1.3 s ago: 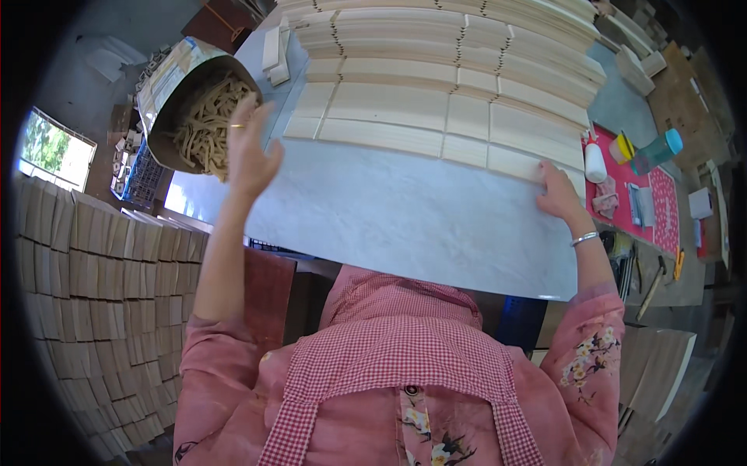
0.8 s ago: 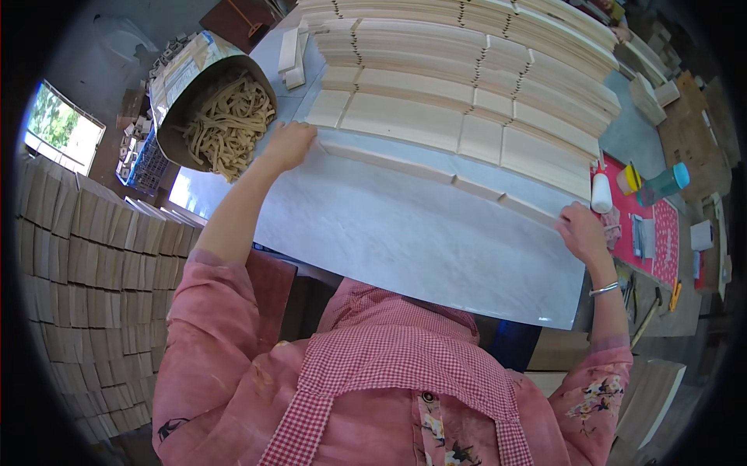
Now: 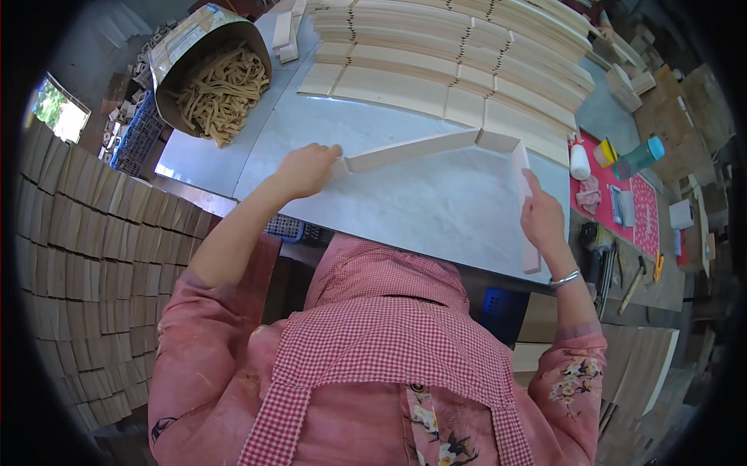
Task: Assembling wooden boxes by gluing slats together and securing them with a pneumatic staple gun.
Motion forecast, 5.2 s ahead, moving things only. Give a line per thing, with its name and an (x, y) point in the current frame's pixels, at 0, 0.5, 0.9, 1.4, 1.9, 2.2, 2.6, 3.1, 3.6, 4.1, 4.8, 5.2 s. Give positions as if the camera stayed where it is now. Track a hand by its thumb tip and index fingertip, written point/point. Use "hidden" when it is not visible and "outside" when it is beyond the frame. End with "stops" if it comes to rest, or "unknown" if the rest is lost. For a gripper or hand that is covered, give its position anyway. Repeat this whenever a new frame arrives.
grooved wooden slat that folds into a box frame: (449, 142) (425, 172) (421, 189) (420, 188) (416, 185) (411, 182) (405, 189) (392, 190) (409, 187) (424, 187) (423, 193) (426, 193)
tan rubber band: hidden hidden hidden hidden hidden hidden hidden (248, 92) (381, 139) (369, 171) (429, 173) hidden
tan rubber band: hidden hidden hidden hidden hidden hidden hidden hidden (430, 130) (380, 196) stops
left hand: (320, 170)/(329, 157) (352, 167)/(368, 148) (360, 173)/(371, 155) (361, 201)/(362, 157) (365, 210)/(365, 156) (369, 212)/(366, 156) (372, 218)/(374, 163) (370, 222)/(373, 164) (368, 217)/(362, 156) (360, 213)/(361, 157) (351, 215)/(353, 160) (353, 218)/(356, 161)
right hand: (528, 203)/(527, 194) (453, 212)/(454, 206) (419, 218)/(426, 212) (422, 215)/(427, 208) (381, 216)/(357, 198) (385, 218)/(360, 204) (281, 107)/(277, 100) (266, 95)/(267, 92) (375, 142)/(378, 145) (376, 184)/(384, 186) (515, 231)/(517, 206) (501, 223)/(497, 202)

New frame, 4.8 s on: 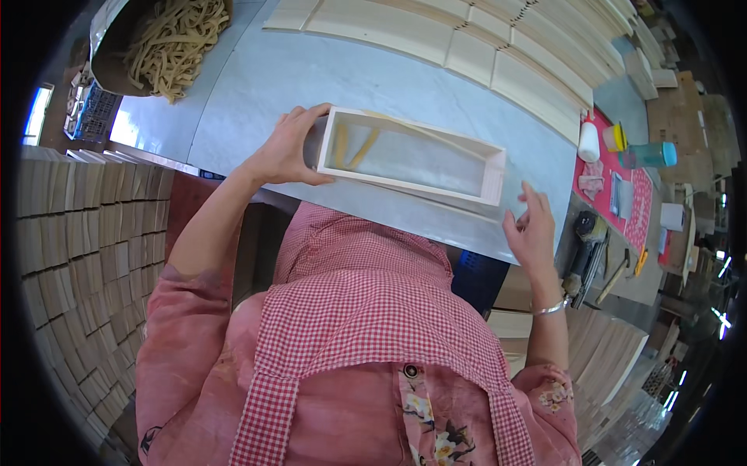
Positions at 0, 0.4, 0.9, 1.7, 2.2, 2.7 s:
grooved wooden slat that folds into a box frame: (413, 156) (416, 156) (407, 147) (409, 151) (415, 152) (427, 150)
tan rubber band: (360, 151) (360, 151) (360, 151) (299, 15) (203, 38) (203, 38)
left hand: (325, 175)/(330, 109) (328, 179)/(333, 110) (321, 169)/(329, 113) (332, 159)/(332, 150) (322, 174)/(326, 156) (316, 158)/(317, 140)
right hand: (512, 212)/(520, 185) (496, 196)/(496, 171) (405, 152)/(390, 143) (298, 19)/(300, 15) (516, 199)/(513, 195) (509, 196)/(501, 197)

